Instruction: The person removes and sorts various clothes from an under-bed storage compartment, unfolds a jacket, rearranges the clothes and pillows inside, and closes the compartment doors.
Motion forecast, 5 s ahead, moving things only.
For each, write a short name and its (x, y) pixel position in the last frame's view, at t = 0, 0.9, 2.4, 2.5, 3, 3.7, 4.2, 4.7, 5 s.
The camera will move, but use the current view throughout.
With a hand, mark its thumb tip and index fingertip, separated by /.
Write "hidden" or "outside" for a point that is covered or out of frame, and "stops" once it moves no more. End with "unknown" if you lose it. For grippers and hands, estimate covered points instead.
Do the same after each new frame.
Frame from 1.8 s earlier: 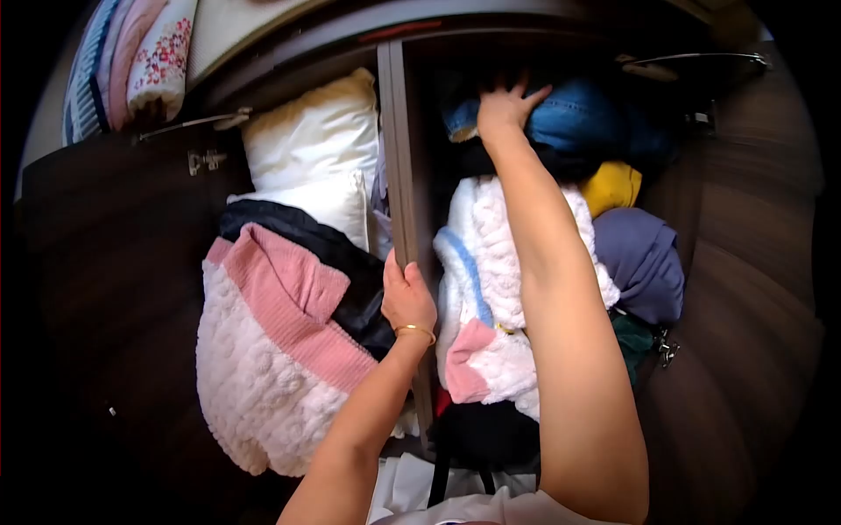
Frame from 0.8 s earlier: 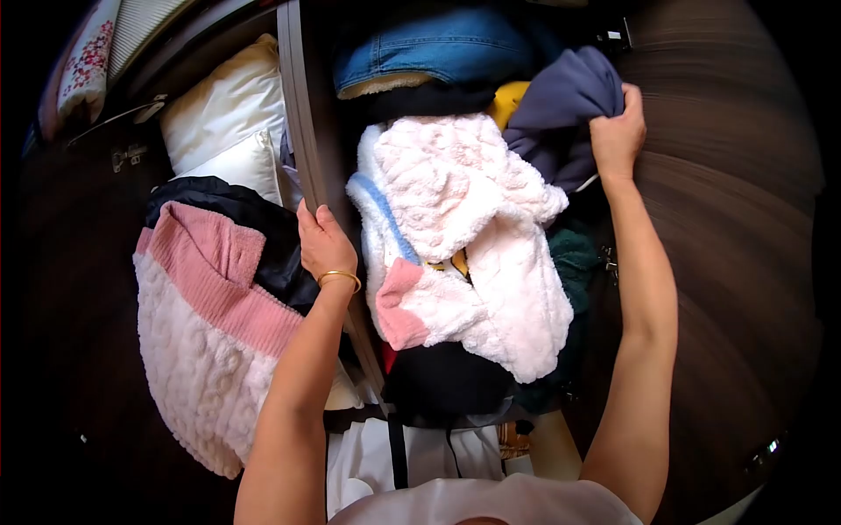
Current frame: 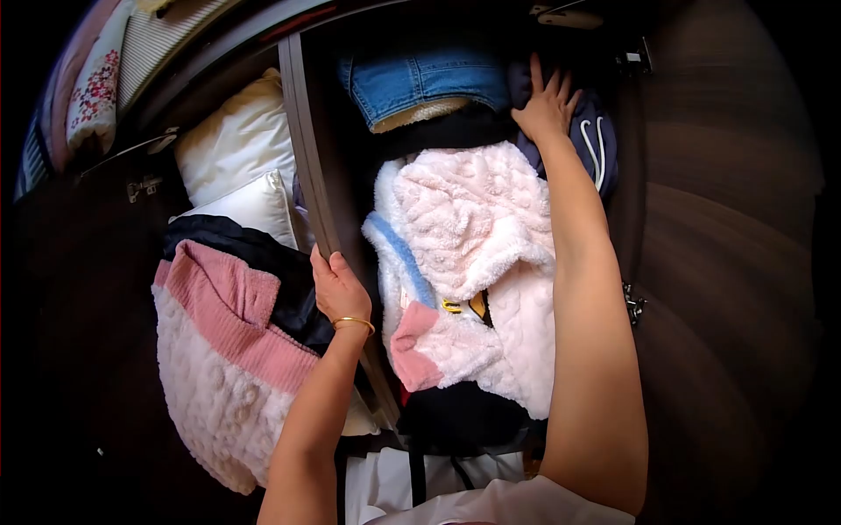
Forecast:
navy-purple garment with white drawstrings: (576, 129) (593, 111) (593, 111) (593, 111) (593, 111) (593, 111) (593, 111) hidden hidden
pale pink fleece top with pink cuffs: (480, 260) (492, 268) (588, 212) stops
folded black garment: (463, 417) (463, 417) (717, 454) (707, 501) (740, 370) (460, 202) stops
white fleece garment with blue trim: (397, 266) (397, 266) (397, 266) (397, 266) (397, 266) (397, 266) (398, 244) (412, 330) (413, 290)
right hand: (514, 104)/(534, 53) (484, 390)/(506, 349) unknown

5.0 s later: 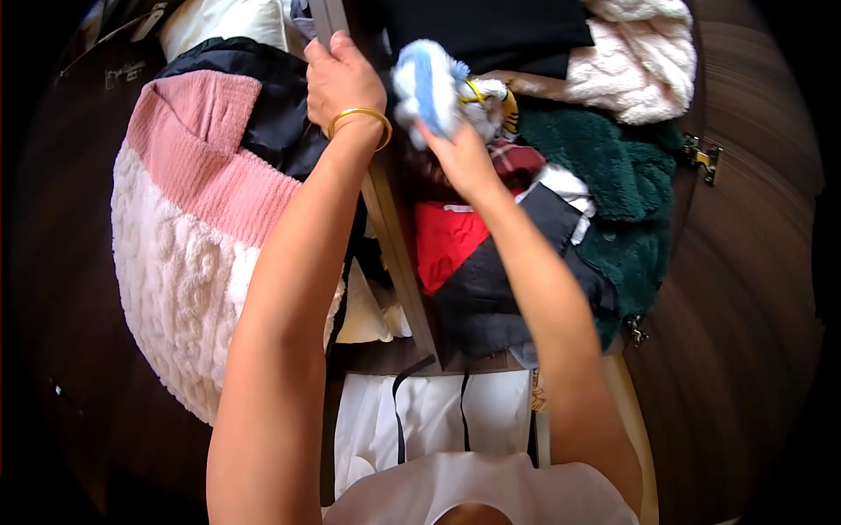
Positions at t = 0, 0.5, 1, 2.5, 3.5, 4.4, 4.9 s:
gray fur-lined jacket: (536, 354) (536, 354) (536, 354) (536, 354) (528, 335) (464, 501) (397, 425)
charcoal satin trousers: (506, 282) (506, 282) (522, 280) (484, 92) stops
bundle of red, plaid and white clothes: (460, 223) (460, 223) (460, 223) (495, 274) (469, 201) (473, 248) (488, 247)
left hand: (339, 36)/(320, 51) (334, 33)/(324, 50) (367, 68)/(326, 51) (509, 298)/(527, 262) (517, 181)/(508, 142) (489, 315)/(470, 240) (319, 444)/(326, 423)
right hand: (424, 132)/(418, 111) (422, 140)/(425, 107) (486, 287)/(492, 231) (531, 348)/(548, 319) (548, 369)/(554, 364) outside (335, 515)/(331, 506)

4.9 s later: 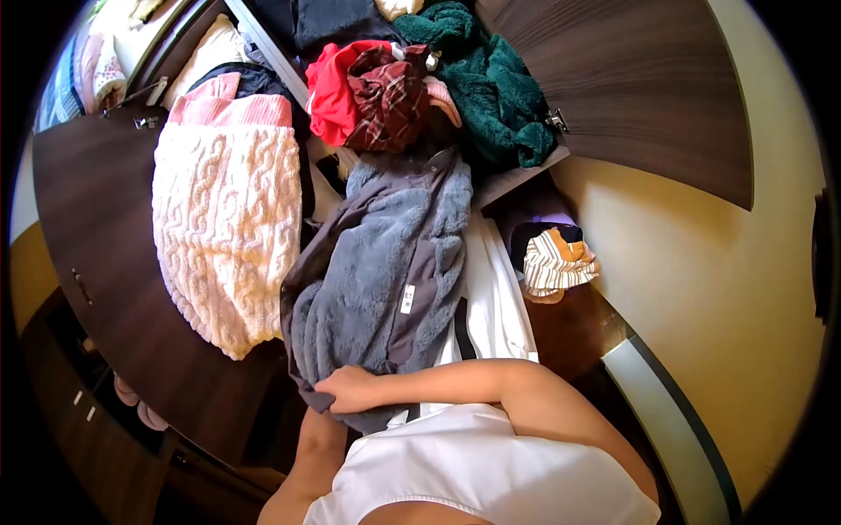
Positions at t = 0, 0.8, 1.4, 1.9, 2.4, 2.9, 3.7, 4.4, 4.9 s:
gray fur-lined jacket: (378, 276) (364, 305) (472, 336) (524, 480) (458, 520) outside (319, 403) (388, 479) outside
left hand: (310, 323)/(320, 313) (324, 335)/(324, 318) (469, 373)/(466, 347) (491, 503)/(507, 492) outside unknown
right hand: (333, 407)/(327, 395) (373, 406)/(370, 395) (584, 394)/(575, 370) outside/(625, 524) outside unknown

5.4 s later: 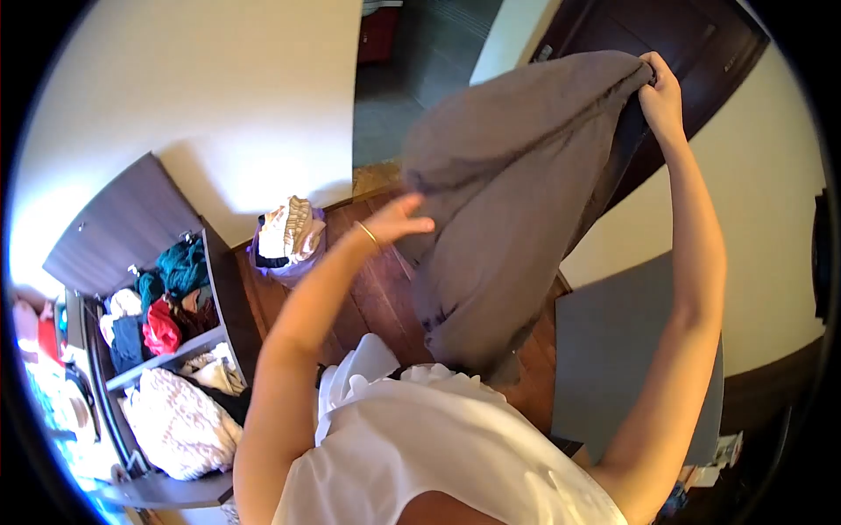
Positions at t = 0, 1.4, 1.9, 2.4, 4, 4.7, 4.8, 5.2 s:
gray fur-lined jacket: (519, 203) (431, 175) (534, 236) (607, 237) (378, 206) (430, 321) (417, 346) (352, 332)
left hand: (431, 227)/(432, 201) (297, 48)/(300, 42) (411, 280)/(448, 246) (543, 309)/(555, 255) unknown
right hand: (646, 83)/(638, 66) (620, 76)/(619, 67) (668, 68)/(662, 62) (683, 69)/(682, 92) unknown

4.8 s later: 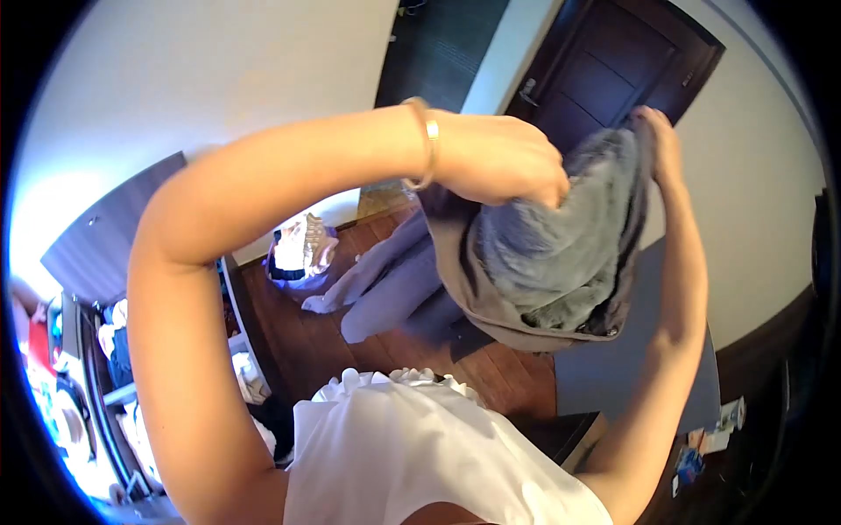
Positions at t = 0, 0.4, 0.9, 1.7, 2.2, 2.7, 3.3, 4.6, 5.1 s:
gray fur-lined jacket: (513, 256) (480, 254) (465, 228) (504, 142) (475, 181) (493, 164) (386, 186) (183, 310) (194, 311)
left hand: (517, 198)/(536, 204) (506, 143)/(520, 140) (456, 123)/(480, 112) (416, 253)/(410, 254) (320, 132)/(317, 135) (450, 223)/(431, 201) (417, 293)/(354, 268) (221, 364)/(224, 388) (179, 334)/(179, 361)
right hand: (646, 115)/(635, 114) (537, 81)/(519, 79) (457, 156)/(461, 104) (558, 26)/outside (626, 53)/(603, 30) (535, 42)/(520, 39) (378, 75)/(345, 78) (211, 249)/(206, 259) (218, 229)/(214, 239)

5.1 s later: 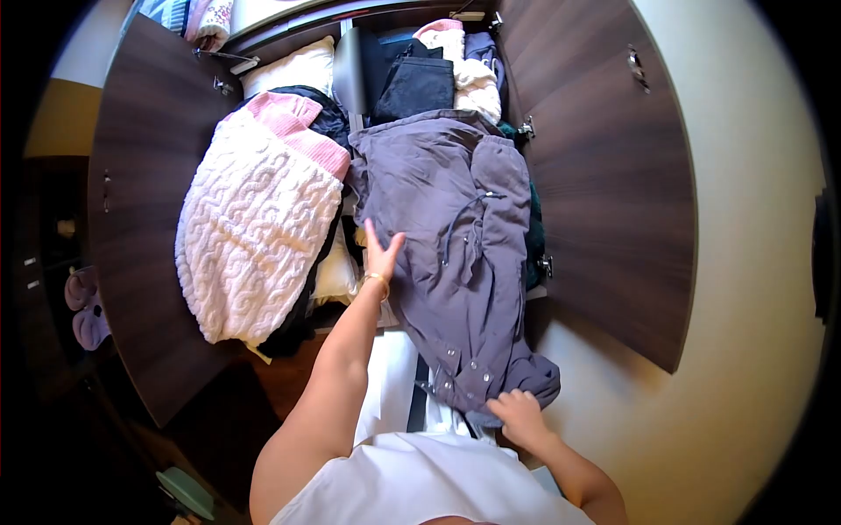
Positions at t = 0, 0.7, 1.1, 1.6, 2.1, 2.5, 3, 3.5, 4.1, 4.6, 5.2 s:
gray fur-lined jacket: (447, 249) (434, 229) (432, 214) (425, 226) (433, 215) (438, 214) (444, 213) (451, 209) (451, 209) (442, 207) (425, 206)
dark green fleece garment: (535, 230) (535, 230) (535, 230) (535, 230) (535, 230) (501, 189) (494, 186) (492, 182) (491, 179) (501, 175) (501, 175)
left hand: (401, 237)/(366, 219) (412, 302)/(412, 291) (398, 228)/(361, 213) (412, 234)/(403, 216) (417, 220)/(409, 207) (440, 169)/(426, 144) (432, 155)/(422, 148) (480, 109)/(483, 83) (494, 108)/(498, 87) (457, 248)/(461, 210) (434, 253)/(432, 238)
right hand: (507, 417)/(494, 409) (442, 219)/(433, 198) (467, 261)/(488, 233) (457, 267)/(464, 262) (479, 260)/(476, 249) (489, 215)/(500, 202) (486, 213)/(496, 199) (483, 217)/(495, 206) (486, 221)/(494, 213) (482, 262)/(514, 242) (487, 264)/(497, 255)

